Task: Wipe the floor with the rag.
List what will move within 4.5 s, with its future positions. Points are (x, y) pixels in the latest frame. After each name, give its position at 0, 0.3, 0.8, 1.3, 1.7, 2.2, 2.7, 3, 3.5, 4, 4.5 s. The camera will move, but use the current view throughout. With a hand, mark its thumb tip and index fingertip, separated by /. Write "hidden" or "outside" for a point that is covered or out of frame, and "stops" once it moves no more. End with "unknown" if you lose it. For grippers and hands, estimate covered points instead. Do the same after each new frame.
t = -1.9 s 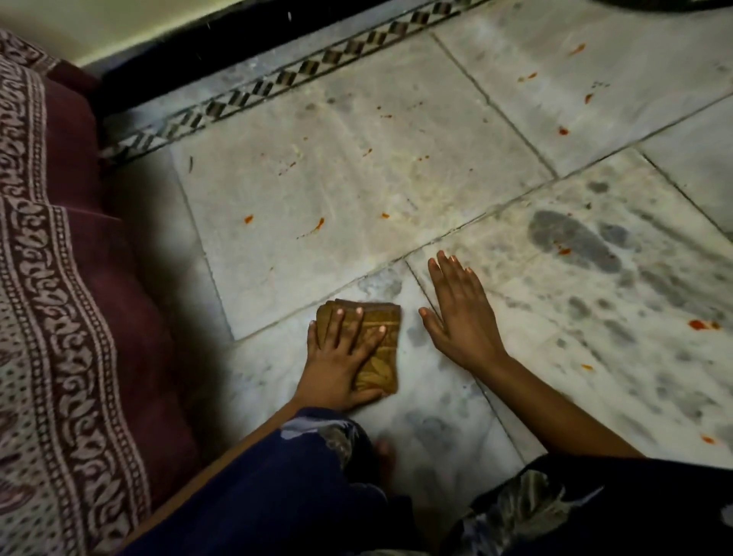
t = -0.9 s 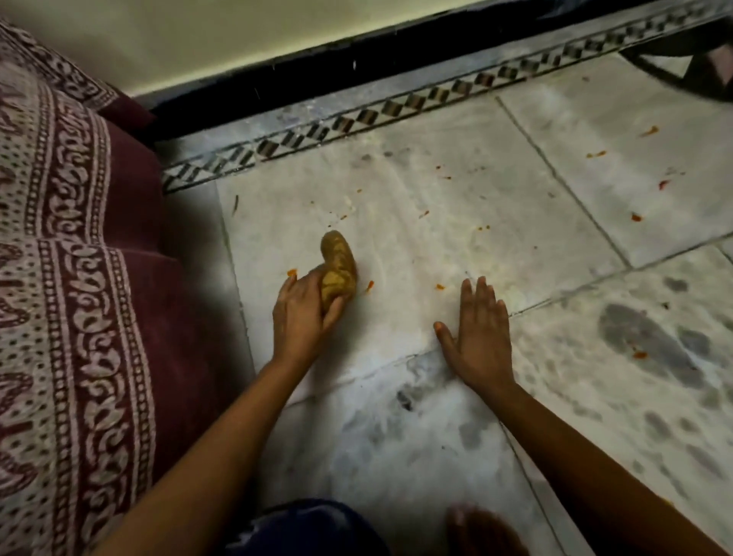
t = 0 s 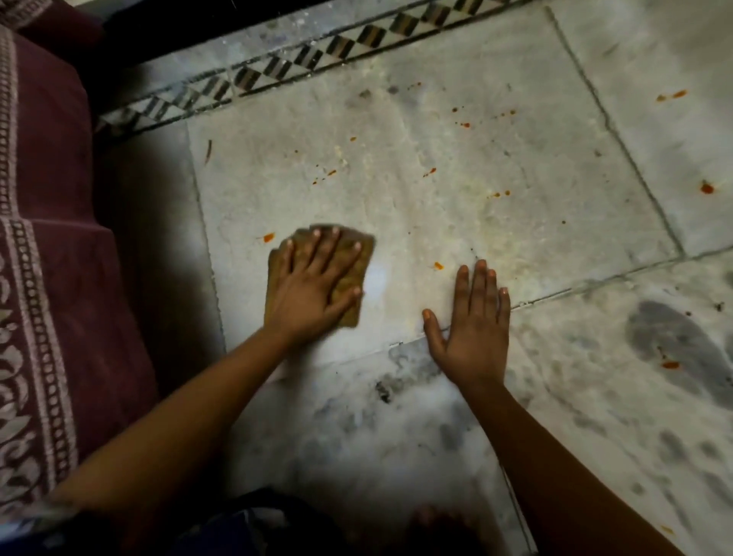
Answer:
mustard yellow rag: (321, 275) (355, 293) (346, 281) (332, 258) (257, 274) (247, 283) (264, 286) (285, 216) (298, 196) (284, 198) (277, 204)
left hand: (357, 286)/(355, 240) (392, 315)/(398, 270) (386, 299)/(390, 257) (373, 271)/(376, 232) (293, 280)/(286, 240) (279, 288)/(277, 251) (302, 303)/(302, 262) (325, 218)/(320, 183) (337, 192)/(330, 161) (313, 201)/(311, 168) (305, 208)/(298, 172)
right hand: (429, 308)/(467, 268) (430, 309)/(468, 269) (430, 309)/(469, 267) (431, 309)/(468, 268) (420, 306)/(454, 260) (360, 302)/(376, 256) (359, 303)/(374, 256) (375, 295)/(385, 257) (454, 279)/(481, 239) (447, 279)/(479, 239) (439, 284)/(480, 238)

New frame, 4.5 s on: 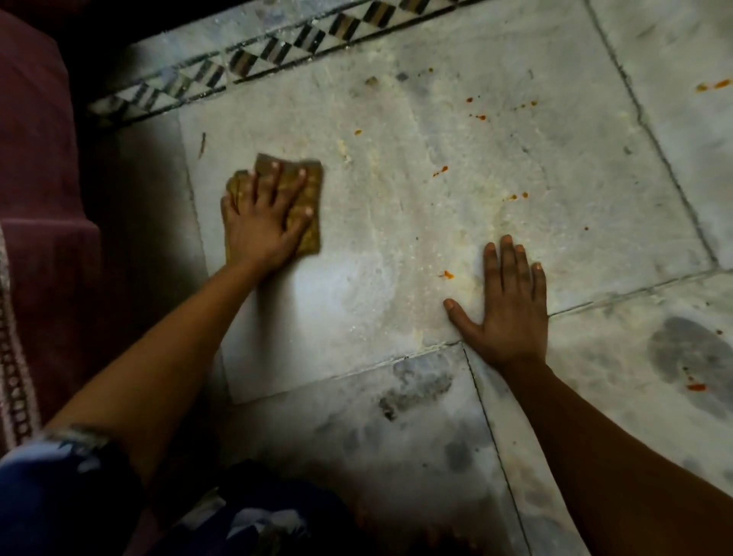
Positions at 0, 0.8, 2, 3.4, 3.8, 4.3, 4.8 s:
mustard yellow rag: (275, 206) (309, 142) (377, 197) (437, 89) (397, 117) (469, 140) (516, 165)
left hand: (305, 210)/(298, 170) (352, 136)/(335, 103) (409, 212)/(416, 169) (479, 85)/(468, 47) (428, 127)/(426, 84) (497, 167)/(514, 124) (549, 194)/(574, 155)
right hand: (449, 295)/(494, 244) (448, 296)/(493, 246) (460, 290)/(499, 244) (534, 246)/(602, 229) stops

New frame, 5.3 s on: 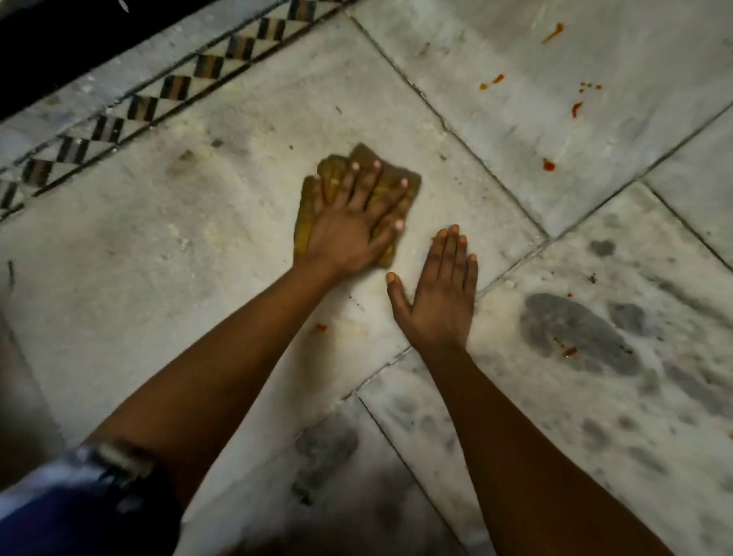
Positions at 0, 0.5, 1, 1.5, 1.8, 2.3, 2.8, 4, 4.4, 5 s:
mustard yellow rag: (356, 207) (389, 219) (434, 193) (315, 281) (273, 256) (238, 256) (212, 321) (247, 288) (261, 326) (427, 156)
left hand: (397, 220)/(400, 176) (427, 237)/(445, 204) (473, 212)/(490, 179) (345, 301)/(360, 260) (318, 260)/(312, 219) (275, 258)/(271, 219) (251, 332)/(254, 286) (286, 297)/(296, 255) (229, 278)/(232, 235) (430, 6)/outside
right hand: (392, 271)/(445, 230) (413, 293)/(472, 252) (413, 293)/(471, 253) (413, 294)/(472, 253) (403, 328)/(447, 279) (399, 336)/(440, 285) (399, 336)/(440, 285) (397, 328)/(438, 279) (415, 300)/(451, 248) (605, 232)/(649, 174)

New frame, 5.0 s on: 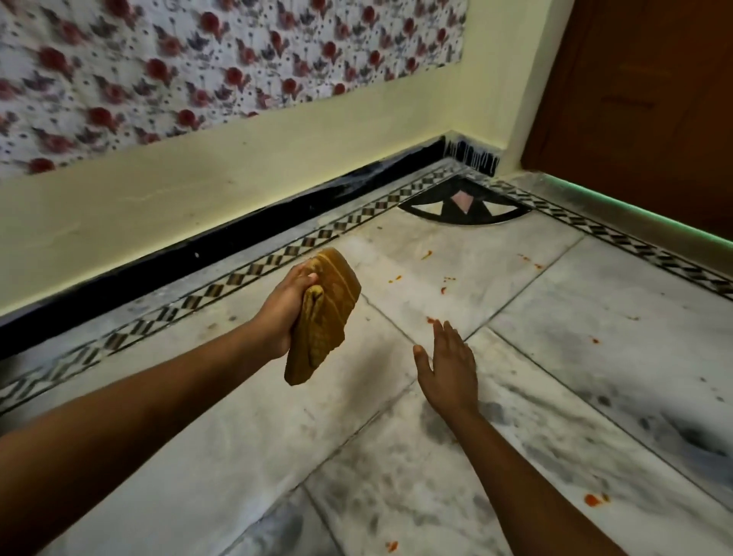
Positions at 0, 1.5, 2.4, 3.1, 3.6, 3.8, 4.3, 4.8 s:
mustard yellow rag: (322, 312) (371, 286) (397, 273) (405, 248) (423, 248) (440, 271) (425, 286) (425, 283)
left hand: (313, 269)/(318, 260) (384, 291)/(389, 272) (412, 278)/(414, 260) (422, 251)/(421, 238) (443, 250)/(440, 237) (458, 281)/(464, 265) (441, 299)/(452, 282) (436, 296)/(448, 283)
right hand: (419, 343)/(437, 317) (452, 316)/(476, 303) (453, 317)/(478, 303) (453, 318)/(477, 304) (452, 317)/(476, 304) (452, 316)/(477, 302) (460, 317)/(485, 303) (488, 319)/(517, 306)

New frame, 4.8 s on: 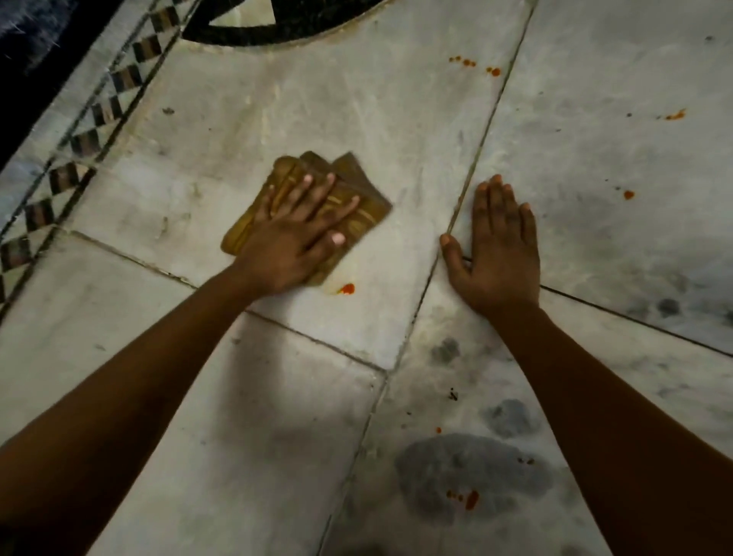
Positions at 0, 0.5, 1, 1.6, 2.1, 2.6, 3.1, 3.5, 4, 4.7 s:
mustard yellow rag: (307, 217) (310, 195) (433, 71) (425, 83) (431, 67) (353, 117) (276, 187) (301, 294) (287, 294) (222, 232)
left hand: (340, 234)/(350, 193) (342, 215)/(350, 169) (479, 80)/(484, 46) (463, 89)/(470, 61) (474, 74)/(481, 47) (399, 130)/(401, 89) (317, 194)/(308, 144) (328, 304)/(325, 255) (324, 305)/(329, 257) (251, 235)/(239, 190)
right hand: (446, 235)/(486, 184) (463, 212)/(516, 164) (481, 199)/(536, 154) (482, 197)/(539, 152) (482, 197)/(540, 151) (480, 202)/(538, 155) (406, 271)/(430, 219) (411, 284)/(426, 229) (412, 285)/(430, 231) (410, 285)/(431, 234)

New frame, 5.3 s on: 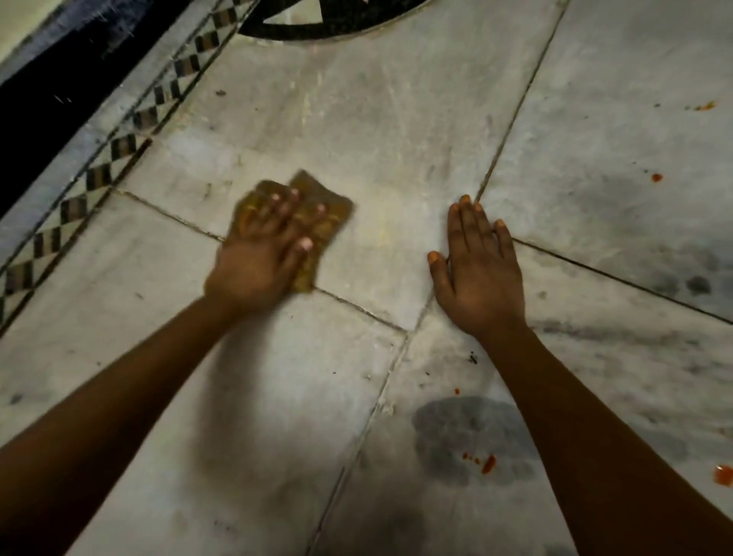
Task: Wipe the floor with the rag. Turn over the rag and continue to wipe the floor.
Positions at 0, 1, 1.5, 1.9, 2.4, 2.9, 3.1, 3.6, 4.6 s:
mustard yellow rag: (290, 230) (312, 133) (373, 265) (491, 324) hidden hidden hidden hidden hidden
left hand: (307, 243)/(314, 203) (346, 120)/(338, 90) (401, 241)/(394, 232) (469, 229)/(521, 261) unknown
right hand: (434, 251)/(457, 204) (434, 252)/(454, 206) (467, 224)/(476, 208) (685, 305)/(655, 252) unknown

